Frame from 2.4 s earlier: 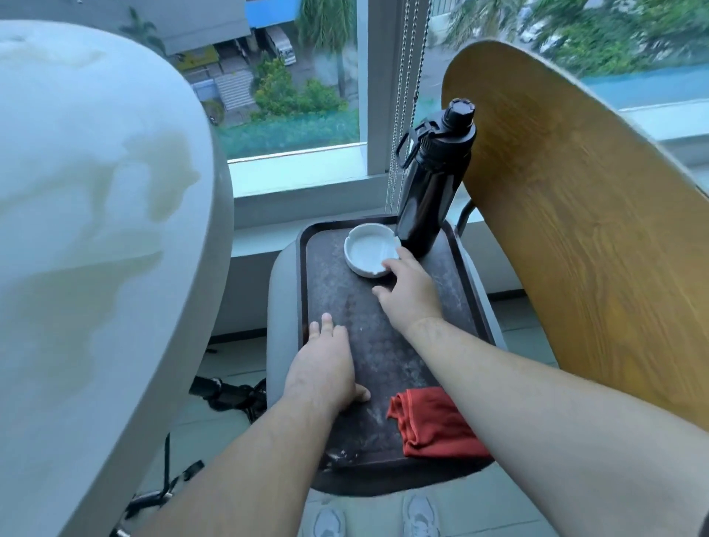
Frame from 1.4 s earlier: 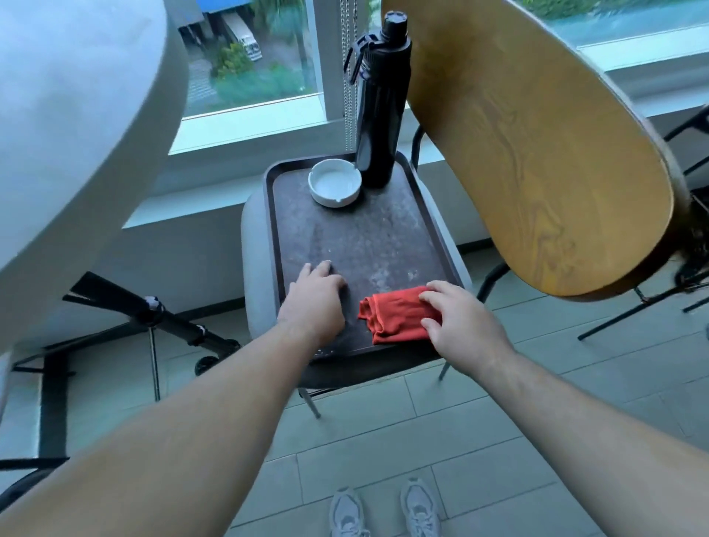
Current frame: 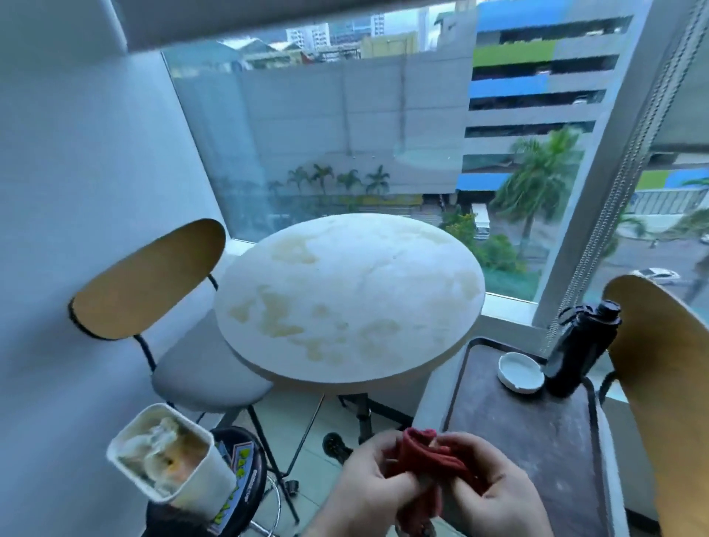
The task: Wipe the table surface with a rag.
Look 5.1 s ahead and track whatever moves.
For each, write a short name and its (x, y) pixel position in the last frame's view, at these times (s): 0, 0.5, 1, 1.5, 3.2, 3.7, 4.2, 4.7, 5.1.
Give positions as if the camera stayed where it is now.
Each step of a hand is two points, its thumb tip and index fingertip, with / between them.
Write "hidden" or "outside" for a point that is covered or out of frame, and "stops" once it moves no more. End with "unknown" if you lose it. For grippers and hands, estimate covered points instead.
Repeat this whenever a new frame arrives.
red rag: (427, 471) (253, 368) (238, 335) (266, 332) (268, 324) (279, 322) (277, 316) (309, 293) (314, 301)
left hand: (437, 478)/(433, 447) (252, 363)/(244, 339) (220, 306)/(234, 297) (239, 311)/(243, 294) (215, 295)/(225, 287) (243, 274)/(229, 257) (249, 262)/(239, 260) (249, 268)/(230, 255) (247, 266)/(229, 254)
right hand: (448, 485)/(429, 457) (289, 359)/(281, 346) (287, 282)/(274, 287) (294, 310)/(308, 266) (219, 327)/(253, 304) (239, 305)/(298, 282) (249, 297)/(280, 271) (281, 274)/(305, 253) (294, 281)/(310, 258)

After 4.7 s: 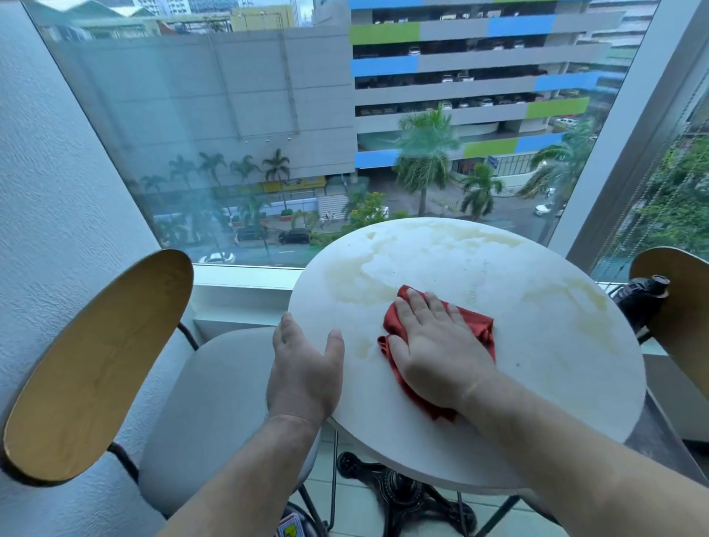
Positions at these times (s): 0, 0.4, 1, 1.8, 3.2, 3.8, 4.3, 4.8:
red rag: (436, 345) (457, 357) (435, 348) (392, 362) (369, 362) (345, 321) (421, 296) (409, 277)
left hand: (330, 326)/(281, 309) (327, 324)/(281, 309) (315, 332)/(283, 310) (310, 331)/(289, 314) (290, 272)/(307, 285) (295, 272)/(312, 284) (326, 248)/(311, 264) (343, 275)/(313, 274)
right hand: (391, 328)/(398, 291) (418, 336)/(413, 297) (399, 339)/(385, 299) (342, 353)/(344, 308) (319, 357)/(333, 308) (309, 312)/(306, 279) (383, 279)/(398, 253) (370, 271)/(381, 243)

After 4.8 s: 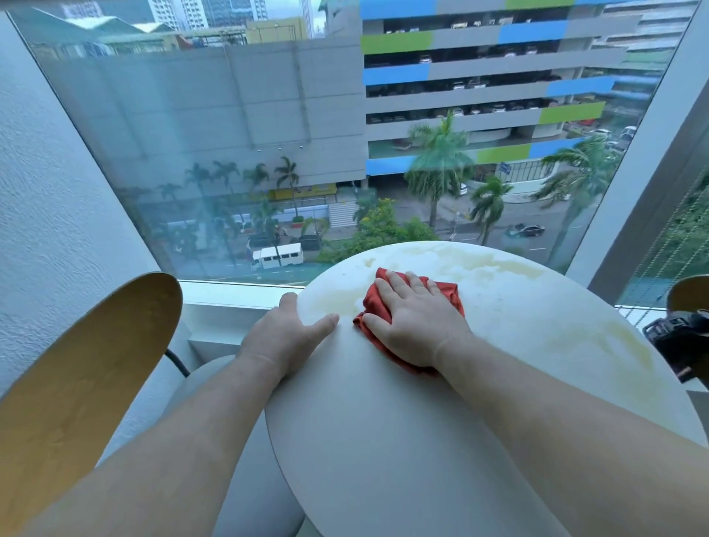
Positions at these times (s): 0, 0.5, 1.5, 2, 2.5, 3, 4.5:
red rag: (410, 316) (427, 297) (403, 274) (411, 279) (387, 301) (381, 293) (371, 298)
left hand: (333, 312)/(301, 309) (335, 314)/(299, 311) (331, 310)/(297, 308) (330, 311)/(297, 310) (326, 305)/(297, 309) (307, 298)/(294, 305) (298, 298)/(294, 308)
right hand: (364, 310)/(378, 274) (389, 281)/(398, 256) (376, 259)/(370, 243) (385, 265)/(377, 246) (364, 288)/(350, 268) (342, 283)/(348, 258) (329, 288)/(335, 263)

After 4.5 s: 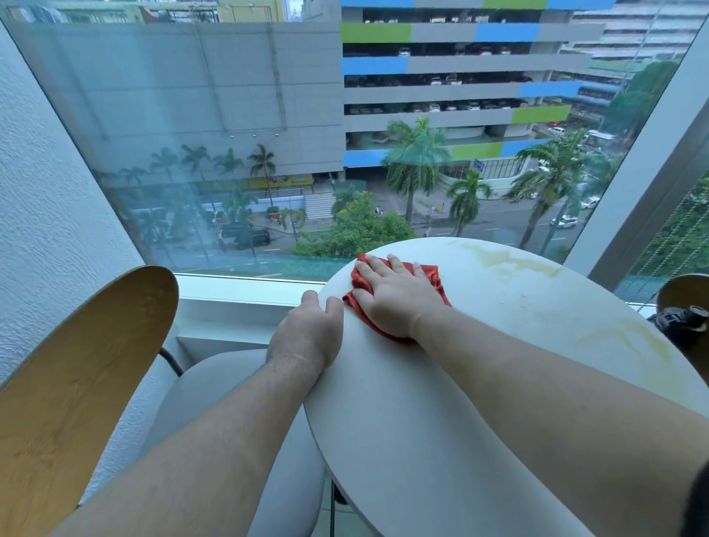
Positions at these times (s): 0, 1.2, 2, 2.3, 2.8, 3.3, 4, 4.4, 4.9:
red rag: (397, 296) (394, 342) (438, 326) (446, 277) (398, 295) (393, 288) (383, 383) (457, 456) (551, 488)
left hand: (326, 295)/(317, 306) (327, 280)/(320, 299) (337, 303)/(315, 308) (336, 305)/(316, 311) (337, 306)/(317, 313) (323, 290)/(313, 305) (323, 292)/(315, 321) (321, 328)/(293, 339) (326, 346)/(293, 362)
right hand: (356, 285)/(357, 259) (359, 340)/(350, 301) (404, 317)/(396, 282) (417, 265)/(415, 246) (360, 292)/(354, 263) (355, 288)/(356, 258) (336, 389)/(324, 339) (406, 454)/(386, 392) (501, 488)/(465, 416)

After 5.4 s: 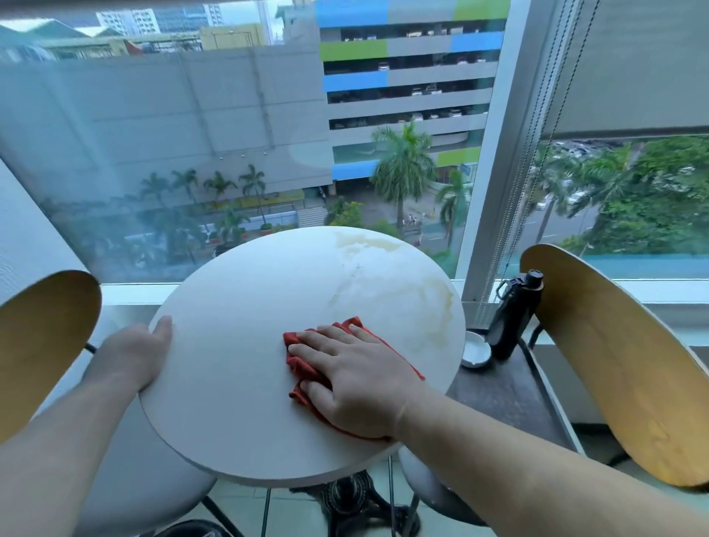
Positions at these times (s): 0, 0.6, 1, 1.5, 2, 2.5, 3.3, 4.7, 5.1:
red rag: (349, 375) (331, 373) (367, 381) (362, 352) (358, 329) (319, 323) (345, 329) (417, 327) (404, 353)
left hand: (162, 316)/(150, 343) (294, 319)/(286, 317) (371, 341)/(352, 331) unknown
right hand: (302, 378)/(290, 337) (324, 367)/(318, 365) (407, 298)/(397, 302) (419, 243)/(427, 248) (418, 244)/(421, 243) (411, 242)/(406, 245) (427, 266)/(413, 261) (420, 254)/(426, 269) (415, 261)/(430, 269)

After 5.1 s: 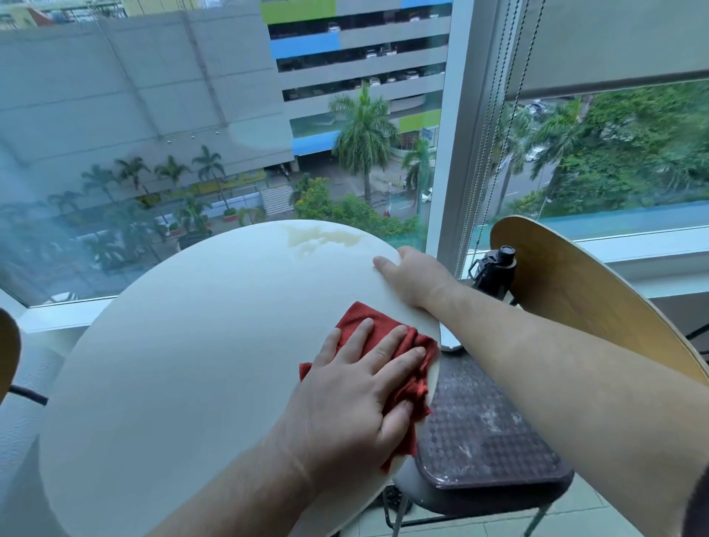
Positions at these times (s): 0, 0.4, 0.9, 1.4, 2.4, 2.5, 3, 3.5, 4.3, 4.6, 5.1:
red rag: (371, 376) (300, 363) (373, 302) (378, 377) (298, 302) (300, 306) (236, 332) (261, 268) (249, 297) (270, 261) (276, 288)
left hand: (410, 397)/(426, 341) (341, 360)/(343, 306) (427, 311)/(416, 269) (436, 408)/(438, 341) (342, 298)/(331, 262) (344, 303)/(336, 266) (278, 330)/(280, 285) (298, 256)/(287, 234) (291, 287)/(281, 256) (309, 252)/(298, 229) (313, 285)/(311, 251)
right hand: (377, 255)/(396, 260) (395, 257)/(401, 256) (399, 223)/(381, 261) (375, 258)/(409, 238) (376, 268)/(408, 261) (382, 264)/(412, 261) (387, 260)/(412, 258) (377, 245)/(397, 252) (381, 246)/(399, 252) (381, 245)/(398, 251) (383, 245)/(397, 258)

